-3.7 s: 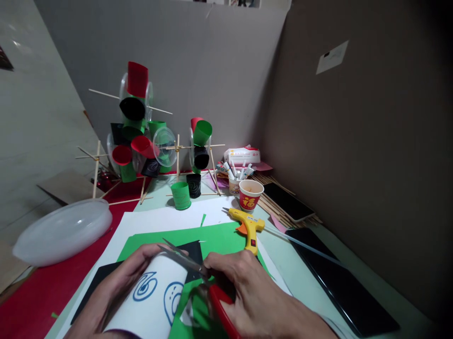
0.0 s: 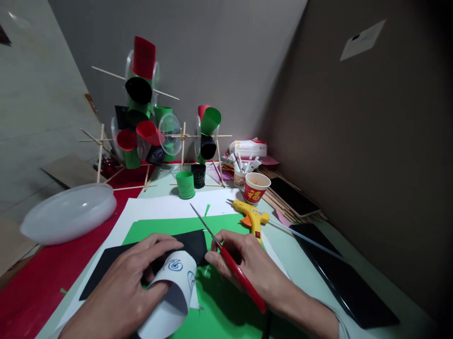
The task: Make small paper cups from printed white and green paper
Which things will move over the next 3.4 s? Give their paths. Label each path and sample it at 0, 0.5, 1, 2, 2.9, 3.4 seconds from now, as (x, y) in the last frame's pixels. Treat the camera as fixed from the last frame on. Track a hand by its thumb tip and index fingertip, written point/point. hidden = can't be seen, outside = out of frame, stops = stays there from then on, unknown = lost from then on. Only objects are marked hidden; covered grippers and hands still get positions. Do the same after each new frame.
white paper cup with blue print: (170, 290) (167, 265) (179, 252) (174, 248) (205, 190) (204, 185)
red-handled scissors: (224, 252) (222, 249) (225, 241) (217, 239) (217, 241) (216, 243)
left hand: (164, 276)/(183, 250) (169, 244)/(178, 231) (180, 243)/(173, 214) (183, 252)/(184, 256) (212, 185)/(210, 180) (191, 173)/(190, 171)
right hand: (206, 255)/(222, 264) (198, 265)/(212, 262) (199, 257)/(213, 234) (225, 247)/(225, 246) (224, 252)/(222, 246) (225, 256)/(223, 248)

